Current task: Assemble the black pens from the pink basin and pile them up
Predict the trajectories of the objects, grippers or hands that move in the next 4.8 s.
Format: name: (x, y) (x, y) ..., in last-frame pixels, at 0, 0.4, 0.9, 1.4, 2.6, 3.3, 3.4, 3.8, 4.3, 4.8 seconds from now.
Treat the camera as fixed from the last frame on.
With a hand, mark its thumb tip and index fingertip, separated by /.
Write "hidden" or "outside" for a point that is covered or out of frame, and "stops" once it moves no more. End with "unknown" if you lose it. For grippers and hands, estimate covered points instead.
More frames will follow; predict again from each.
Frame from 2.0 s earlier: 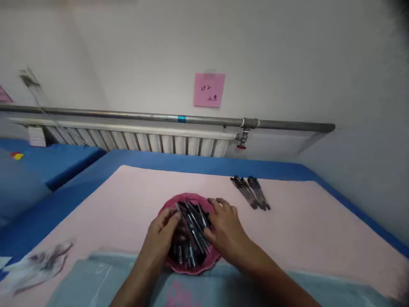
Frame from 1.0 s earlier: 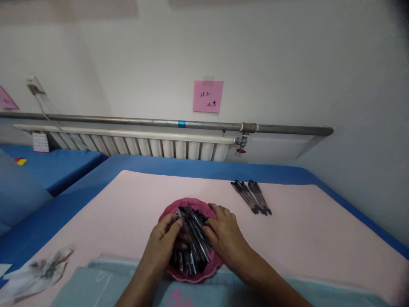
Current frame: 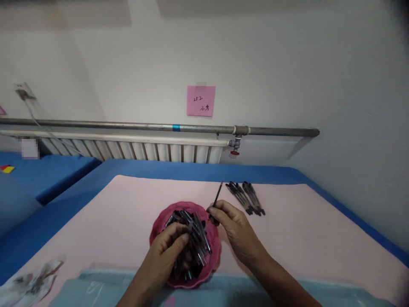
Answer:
black pen grip tip: hidden hidden hidden hidden (209, 208) (201, 220) (199, 222) stops
left hand: (190, 233)/(192, 233) (194, 237)/(196, 239) (193, 237)/(196, 239) (188, 230)/(189, 230) (189, 229)/(187, 228) (193, 237)/(195, 237) (193, 237)/(194, 236) (191, 239)/(190, 228) (194, 235)/(193, 236) (198, 235)/(197, 247)
right hand: (208, 209)/(209, 217) (208, 210)/(205, 214) (211, 210)/(208, 214) (212, 207)/(208, 211) (212, 211)/(214, 208) (204, 219)/(204, 214) (202, 220)/(203, 214) (198, 223)/(201, 215) (198, 225)/(200, 213) (197, 226)/(200, 224)

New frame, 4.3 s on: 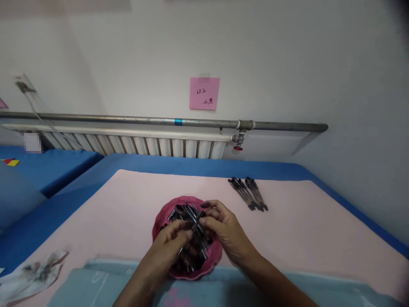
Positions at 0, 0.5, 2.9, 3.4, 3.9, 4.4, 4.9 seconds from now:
clear pen barrel: (188, 238) (191, 237) (179, 227) (187, 232) (189, 233) (178, 219) (181, 219)
left hand: (196, 229)/(195, 230) (201, 229)/(199, 241) (182, 215)/(183, 213) (190, 222)/(190, 221) (193, 225)/(190, 222) (180, 215)/(176, 209) (183, 215)/(178, 211)
right hand: (201, 220)/(202, 207) (199, 220)/(202, 219) (213, 230)/(201, 221) (206, 228)/(201, 230) (200, 228)/(194, 224) (198, 234)/(194, 229) (198, 233)/(195, 236)

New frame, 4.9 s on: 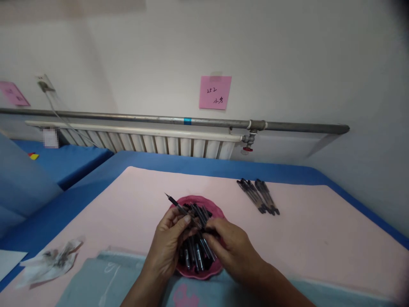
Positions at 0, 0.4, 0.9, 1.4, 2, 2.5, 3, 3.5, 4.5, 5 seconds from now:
clear pen barrel: (190, 218) (191, 219) (190, 218) (190, 219) (206, 202) (219, 199) (217, 198) (216, 198) (199, 212) (200, 212)
left hand: (193, 214)/(188, 210) (193, 215)/(188, 210) (194, 216)/(190, 211) (194, 217)/(191, 214) (171, 204)/(172, 202) (174, 217)/(177, 215) (176, 219)/(177, 216) (176, 215)/(178, 215) (176, 206)/(174, 202) (175, 208)/(174, 204)
right hand: (208, 233)/(205, 236) (207, 235)/(204, 228) (206, 234)/(199, 230) (205, 237)/(198, 233) (213, 219)/(210, 207) (218, 216)/(219, 212) (217, 216)/(217, 212) (216, 218)/(215, 213) (218, 214)/(211, 214) (220, 213)/(212, 214)

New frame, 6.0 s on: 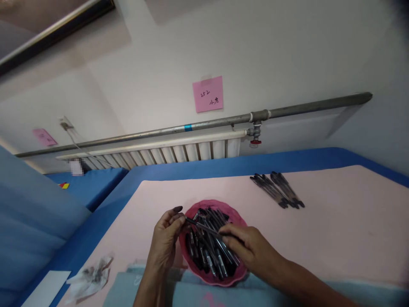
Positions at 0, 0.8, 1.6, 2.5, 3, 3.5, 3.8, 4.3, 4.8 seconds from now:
clear pen barrel: (204, 228) (204, 225) (204, 225) (204, 226) (203, 225) (203, 226) (204, 226) (204, 225) (182, 224)
left hand: (186, 215)/(181, 208) (185, 211)/(184, 211) (185, 212)/(181, 213) (186, 213)/(183, 213) (185, 212)/(185, 209) (186, 212)/(184, 211) (188, 214)/(183, 212) (190, 214)/(188, 211) (179, 210)/(177, 212)

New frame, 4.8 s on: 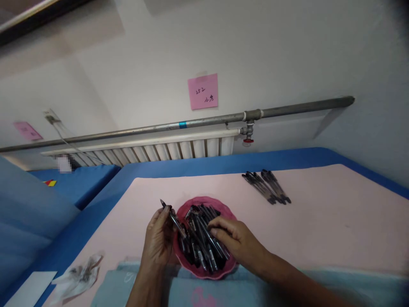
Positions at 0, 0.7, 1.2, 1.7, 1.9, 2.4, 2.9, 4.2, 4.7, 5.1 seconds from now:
clear pen barrel: (174, 220) (171, 228) (168, 231) (169, 232) (167, 231) (172, 234) (180, 240) (181, 246) (184, 230) (245, 190)
black pen cap: hidden hidden hidden hidden hidden hidden (206, 202) (189, 220) hidden hidden
left hand: (171, 207)/(169, 208) (170, 207)/(177, 206) (169, 206)/(177, 206) (170, 207)/(177, 208) (170, 206)/(176, 208) (177, 208)/(183, 217) (191, 222)/(197, 222) (189, 212)/(193, 213) (179, 213)/(179, 210) (188, 215)/(188, 210)
right hand: (212, 228)/(207, 231) (212, 228)/(207, 232) (213, 225)/(209, 228) (219, 215)/(217, 216) (218, 215)/(213, 216) (200, 217)/(196, 223) (216, 198)/(208, 197) (199, 216)/(197, 205) (190, 264)/(181, 253) (253, 199)/(247, 200)

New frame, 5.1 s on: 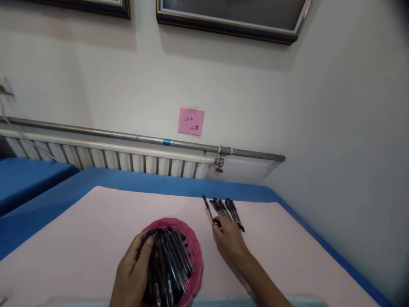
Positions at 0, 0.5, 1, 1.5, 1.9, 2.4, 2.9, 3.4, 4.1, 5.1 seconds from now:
clear pen barrel: hidden hidden hidden (145, 240) (144, 240) (147, 240) (158, 245) (168, 243) (168, 244) (151, 242)
black ink refill: hidden hidden hidden hidden hidden hidden (190, 213) (192, 214) (195, 212) (145, 208)
left hand: (155, 234)/(155, 229) (148, 232)/(151, 231) (160, 257)/(157, 254) (146, 241)/(143, 225) (144, 239)/(143, 224) (147, 240)/(148, 228) (160, 245)/(167, 236) (164, 248)/(174, 238) (164, 250)/(174, 240) (150, 234)/(152, 227)
right hand: (217, 223)/(212, 224) (217, 219)/(213, 221) (192, 233)/(188, 238) (173, 264)/(166, 267) (163, 268)/(164, 269) (164, 261)/(162, 259) (183, 221)/(184, 224) (186, 218)/(188, 221) (186, 219)/(187, 222) (196, 228)/(191, 232)

